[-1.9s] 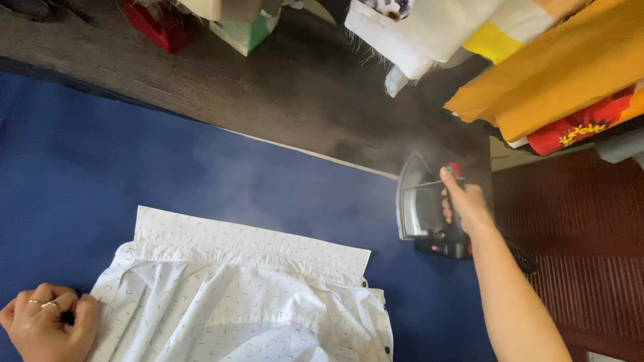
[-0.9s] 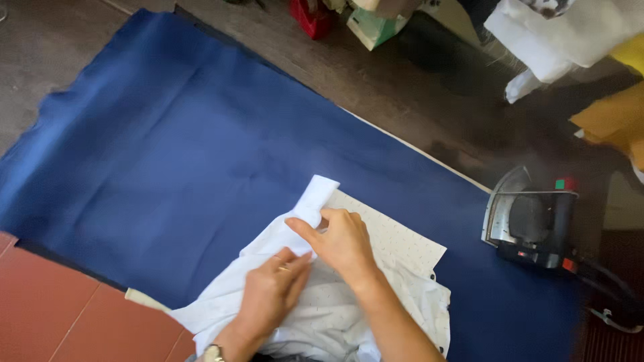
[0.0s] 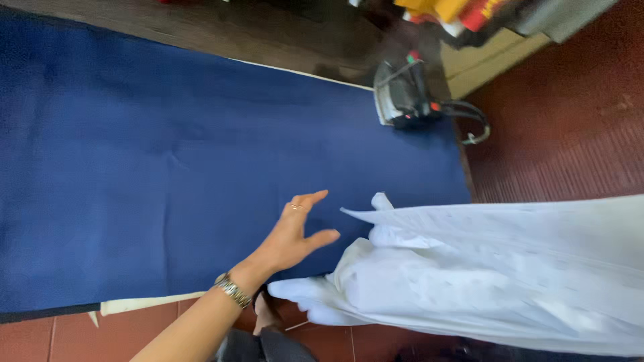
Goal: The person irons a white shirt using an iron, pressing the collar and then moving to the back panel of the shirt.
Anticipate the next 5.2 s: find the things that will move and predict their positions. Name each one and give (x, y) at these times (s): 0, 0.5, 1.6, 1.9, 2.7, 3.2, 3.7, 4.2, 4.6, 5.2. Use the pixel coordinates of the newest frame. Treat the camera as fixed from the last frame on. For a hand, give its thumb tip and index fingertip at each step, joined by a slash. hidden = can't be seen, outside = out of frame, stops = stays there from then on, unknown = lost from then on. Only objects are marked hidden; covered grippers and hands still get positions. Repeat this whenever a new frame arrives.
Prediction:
steam iron: (404, 95) (404, 95) (404, 95) (404, 95) (404, 95) (404, 95) (435, 105) (433, 106) (429, 99) (427, 99)
white patterned shirt: (401, 259) (474, 306) (276, 304) (286, 227) (292, 220) (297, 213) (283, 221) (275, 205) stops
left hand: (333, 238)/(326, 195) (318, 256)/(316, 251) (74, 318)/(79, 278) (75, 185)/(52, 171) (198, 144)/(188, 149) (207, 146)/(194, 150) (207, 147)/(195, 151) (204, 152)/(196, 155) stops

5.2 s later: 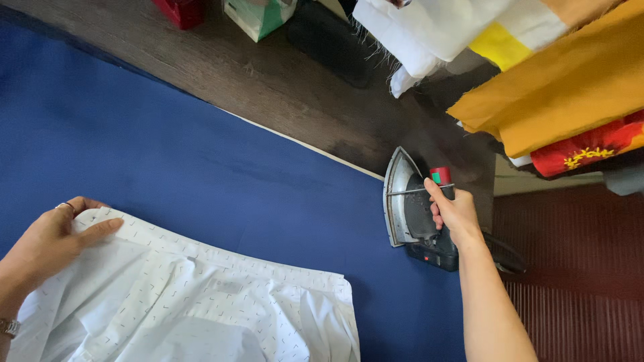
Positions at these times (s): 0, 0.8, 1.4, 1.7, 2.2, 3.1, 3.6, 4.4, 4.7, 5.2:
steam iron: (419, 211) (419, 213) (419, 214) (418, 212) (421, 289) (432, 303) (431, 303) (440, 307) stops
left hand: (117, 222)/(108, 219) (116, 222)/(106, 224) (116, 224)/(107, 223) (117, 224)/(109, 225) (117, 222)/(106, 215) (108, 221)/(93, 211) stops
right hand: (426, 180)/(433, 202) (425, 182)/(433, 202) (421, 187)/(435, 202) (422, 189)/(434, 202) (424, 270)/(440, 294) (446, 277)/(448, 301) (447, 282)/(450, 296) (464, 282)/(464, 296) stops

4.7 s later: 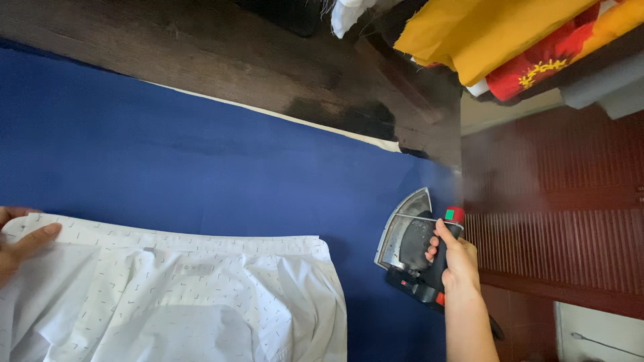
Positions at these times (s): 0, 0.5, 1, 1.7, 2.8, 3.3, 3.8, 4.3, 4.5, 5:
steam iron: (416, 246) (416, 246) (414, 245) (390, 237) (182, 236) (215, 236) (294, 236) (57, 240) outside outside
white patterned shirt: (181, 298) (182, 298) (182, 298) (174, 308) (176, 319) (176, 316) (169, 318) (162, 322) (151, 325) (161, 322)
left hand: (56, 226)/(38, 216) (56, 226)/(37, 217) (56, 226)/(38, 217) (62, 223)/(49, 221) (61, 218)/(49, 225) (66, 223)/(52, 231) (62, 223)/(49, 225) (47, 211)/(33, 236) outside (5, 239)/(3, 247)
right hand: (436, 219)/(437, 233) (436, 220)/(435, 234) (431, 222)/(436, 235) (398, 223)/(411, 240) (206, 250)/(246, 232) (233, 253)/(262, 241) (301, 249)/(326, 237) (121, 243)/(173, 231) (67, 238)/(132, 224) (80, 236)/(140, 223)

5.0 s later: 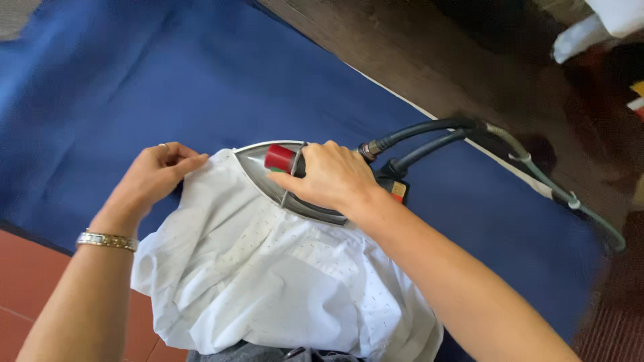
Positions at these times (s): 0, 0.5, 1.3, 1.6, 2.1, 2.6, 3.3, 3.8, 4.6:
steam iron: (304, 181) (440, 247) (285, 187) (282, 189) (331, 200) (490, 267) (582, 239) (616, 309) (616, 309)
white patterned shirt: (282, 271) (281, 267) (277, 270) (272, 273) (279, 269) (271, 255) (278, 257) (305, 309) outside
left hand: (208, 159)/(202, 164) (201, 163)/(198, 168) (200, 165)/(199, 167) (197, 162)/(195, 166) (193, 154)/(185, 165) (184, 162)/(179, 170) (188, 173)/(187, 175) (281, 241)/(284, 237) outside
right hand: (275, 179)/(312, 184) (411, 257)/(428, 250) (270, 187)/(310, 194) (257, 176)/(294, 181) (275, 179)/(317, 184) (443, 254)/(460, 257) (591, 209)/(589, 222) (311, 242)/(297, 249) outside

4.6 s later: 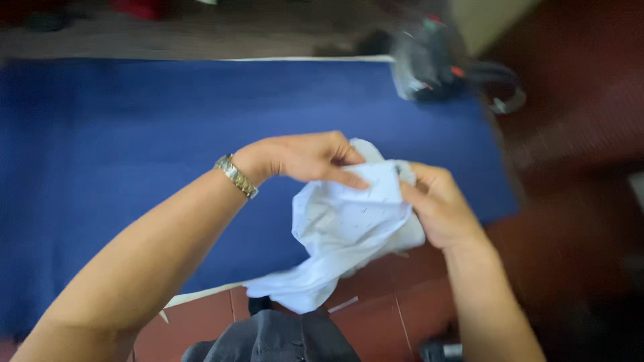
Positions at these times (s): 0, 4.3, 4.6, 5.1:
white patterned shirt: (347, 221) (255, 132) (254, 161) (258, 158)
left hand: (366, 188)/(371, 188) (81, 244)/(87, 232) (110, 298)/(124, 285) (252, 143)/(257, 135)
right hand: (388, 182)/(385, 180) (436, 169)/(430, 165) (421, 215)/(418, 206) (326, 97)/(334, 87)

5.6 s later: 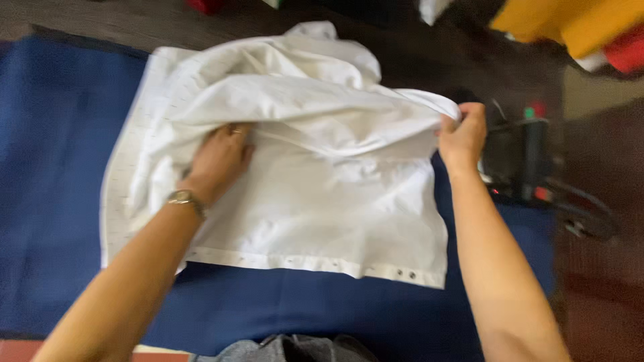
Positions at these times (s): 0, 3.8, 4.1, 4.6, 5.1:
white patterned shirt: (287, 166) (324, 195) (332, 197) (333, 196) (295, 189)
left hand: (251, 148)/(245, 133) (267, 247)/(259, 213) (293, 246)/(283, 209) (291, 246)/(279, 210) (273, 256)/(270, 226)
right hand: (447, 117)/(461, 109) (386, 265)/(404, 235) (417, 251)/(426, 230) (470, 267)/(489, 254) (417, 261)/(436, 236)

